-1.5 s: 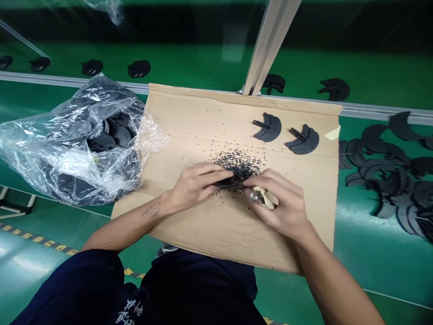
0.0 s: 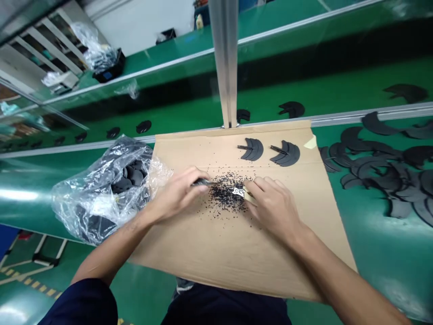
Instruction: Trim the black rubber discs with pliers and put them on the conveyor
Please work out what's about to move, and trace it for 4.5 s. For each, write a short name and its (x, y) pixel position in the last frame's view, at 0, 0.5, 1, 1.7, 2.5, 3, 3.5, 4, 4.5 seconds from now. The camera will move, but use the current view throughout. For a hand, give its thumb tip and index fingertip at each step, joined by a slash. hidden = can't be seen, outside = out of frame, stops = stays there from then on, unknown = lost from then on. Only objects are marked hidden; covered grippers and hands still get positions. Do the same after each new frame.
cream-handled cutting pliers: (244, 193) (236, 204) (238, 205) (245, 203) (257, 188) (255, 190) (254, 193) (248, 199) (245, 206)
black rubber disc assembly: (201, 182) (193, 117) (172, 123) stops
black crescent piece with stem: (243, 116) (243, 116) (218, 110) (216, 210) (227, 193) (228, 191) (226, 191) (227, 199) (224, 202)
black rubber disc: hidden hidden hidden hidden (177, 180) (215, 191) (211, 190) (215, 200) (213, 205)
left hand: (205, 181)/(210, 176) (203, 118)/(200, 118) (221, 113)/(215, 112) (183, 186)/(188, 190) (177, 183)/(176, 179) (215, 190)/(209, 184) (213, 189)/(208, 188) (218, 200)/(218, 189) (221, 207)/(224, 193)
right hand: (248, 192)/(244, 189) (243, 203)/(240, 200) (245, 203)/(241, 199) (227, 201)/(232, 203) (236, 184)/(245, 192) (236, 188)/(245, 194) (233, 189)/(242, 195) (227, 197)/(235, 201) (228, 202)/(227, 202)

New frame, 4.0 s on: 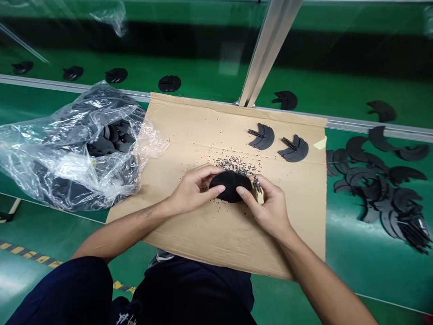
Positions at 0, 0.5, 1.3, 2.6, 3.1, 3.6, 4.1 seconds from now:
cream-handled cutting pliers: (258, 190) (255, 198) (254, 206) (240, 197) (242, 199) (240, 191) (245, 185)
black crescent piece with stem: (237, 187) (234, 190) (232, 196) (221, 195) (223, 197) (224, 194) (217, 169)
black rubber disc: (221, 185) (219, 190) (218, 193) (210, 194) (212, 196) (211, 194) (202, 169)
left hand: (225, 185)/(226, 174) (227, 194)/(233, 180) (223, 196)/(233, 184) (228, 204)/(228, 192) (232, 206)/(231, 193) (232, 205)/(234, 188) (213, 169)/(211, 157)
right hand: (237, 185)/(242, 189) (237, 191)/(235, 190) (237, 198)/(234, 196) (236, 191)/(231, 186) (239, 192)/(233, 194) (234, 193)/(235, 178) (235, 189)/(238, 165)

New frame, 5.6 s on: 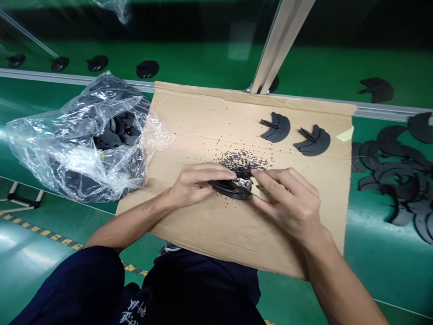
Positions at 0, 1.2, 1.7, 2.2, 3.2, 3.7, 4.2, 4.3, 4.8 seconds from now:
cream-handled cutting pliers: (252, 186) (252, 177) (256, 179) (289, 209) (278, 200) (266, 198) (269, 194) (273, 190) (277, 191)
black crescent piece with stem: (236, 190) (231, 184) (226, 148) (262, 197) hidden (221, 59) (205, 62) stops
black rubber disc: (221, 186) (216, 183) (202, 149) (234, 184) hidden (226, 42) (196, 55) (190, 58) (190, 58)
black crescent piece with stem: (274, 84) (274, 84) (274, 84) (274, 84) (274, 84) (274, 84) (274, 84) (272, 55) (263, 167)
left hand: (222, 180)/(240, 177) (227, 186)/(233, 174) (216, 153)/(216, 150) (247, 192)/(255, 182) (225, 136)/(228, 125) (192, 73)/(201, 72) (219, 73)/(220, 72) (234, 75)/(231, 70) (221, 137)/(222, 138)
right hand: (252, 183)/(250, 171) (251, 179)/(250, 164) (254, 177)/(256, 165) (259, 202)/(276, 184) (258, 197)/(272, 180) (256, 196)/(265, 182) (258, 193)/(266, 176) (263, 190)/(267, 172) (257, 186)/(267, 175)

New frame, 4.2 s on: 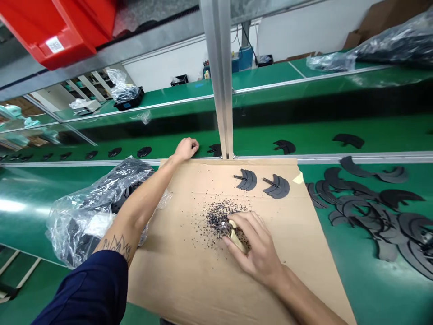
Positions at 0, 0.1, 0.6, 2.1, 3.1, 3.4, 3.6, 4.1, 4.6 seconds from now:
cream-handled cutting pliers: (233, 233) (235, 229) (237, 229) (237, 220) (242, 217) (243, 216) (241, 217) (235, 221) (234, 225)
black crescent piece with stem: (215, 150) (214, 150) (206, 199) (215, 229) (221, 223) (221, 222) (220, 223) (214, 227) (213, 228)
black rubber disc: hidden hidden hidden (207, 225) (194, 212) (198, 215) (203, 220) (205, 226) (204, 229)
left hand: (199, 149)/(199, 148) (208, 149)/(206, 146) (198, 192)/(200, 192) (208, 219)/(212, 211) (198, 212)/(200, 203) (202, 215)/(200, 202) (205, 221)/(203, 202) (208, 225)/(214, 206) (209, 228)/(215, 209)
right hand: (227, 234)/(226, 218) (230, 231)/(227, 215) (224, 227)/(226, 217) (219, 225)/(228, 224) (224, 219)/(238, 223) (224, 218)/(237, 222) (222, 220)/(232, 219) (218, 224)/(225, 220) (217, 227)/(224, 221)

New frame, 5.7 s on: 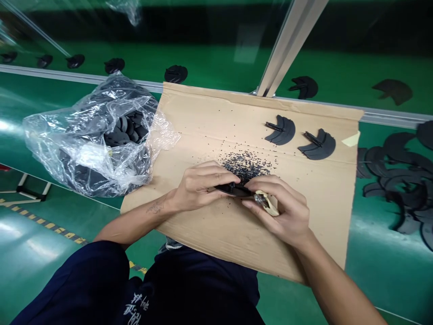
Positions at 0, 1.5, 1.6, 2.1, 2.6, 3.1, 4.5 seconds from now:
cream-handled cutting pliers: (267, 203) (264, 209) (261, 209) (260, 216) (264, 206) (266, 212) (257, 191)
black crescent piece with stem: (239, 191) (238, 207) (237, 207) (235, 212) (235, 209) (239, 206) (237, 192)
black rubber disc: (225, 189) (222, 210) (222, 211) (220, 215) (221, 217) (223, 208) (224, 191)
left hand: (235, 191)/(244, 181) (239, 205)/(242, 203) (239, 205)/(242, 202) (236, 210)/(239, 208) (240, 206)/(241, 202) (240, 204)/(243, 201) (235, 193)/(250, 183)
right hand: (245, 199)/(247, 190) (243, 205)/(245, 203) (244, 203)/(243, 202) (243, 208)/(244, 209) (240, 209)/(244, 204) (245, 203)/(245, 205) (258, 182)/(255, 181)

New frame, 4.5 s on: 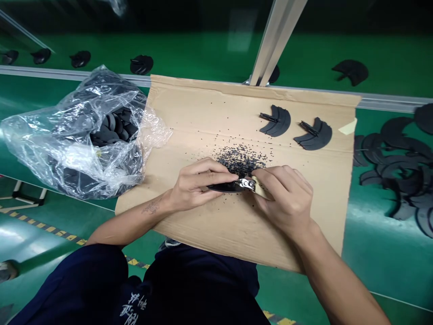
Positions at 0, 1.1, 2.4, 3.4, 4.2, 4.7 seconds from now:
cream-handled cutting pliers: (253, 185) (260, 177) (254, 188) (249, 183) (257, 185) (255, 196)
black crescent piece with stem: (231, 187) (226, 173) (240, 194) (196, 59) (189, 56) (189, 56)
black rubber disc: (217, 187) (211, 175) (223, 190) (190, 54) (181, 54) (177, 54)
black crescent piece with stem: (274, 74) (274, 74) (274, 74) (274, 74) (246, 55) (233, 184)
left hand: (230, 188)/(244, 177) (229, 180)/(232, 168) (227, 187)/(241, 182) (197, 60)/(204, 58) (217, 74)/(220, 76) (172, 136)/(173, 143)
right hand: (253, 176)/(250, 175) (251, 175)/(249, 167) (253, 177)/(249, 171) (258, 178)/(250, 176) (264, 179)/(253, 169) (252, 188)/(242, 190)

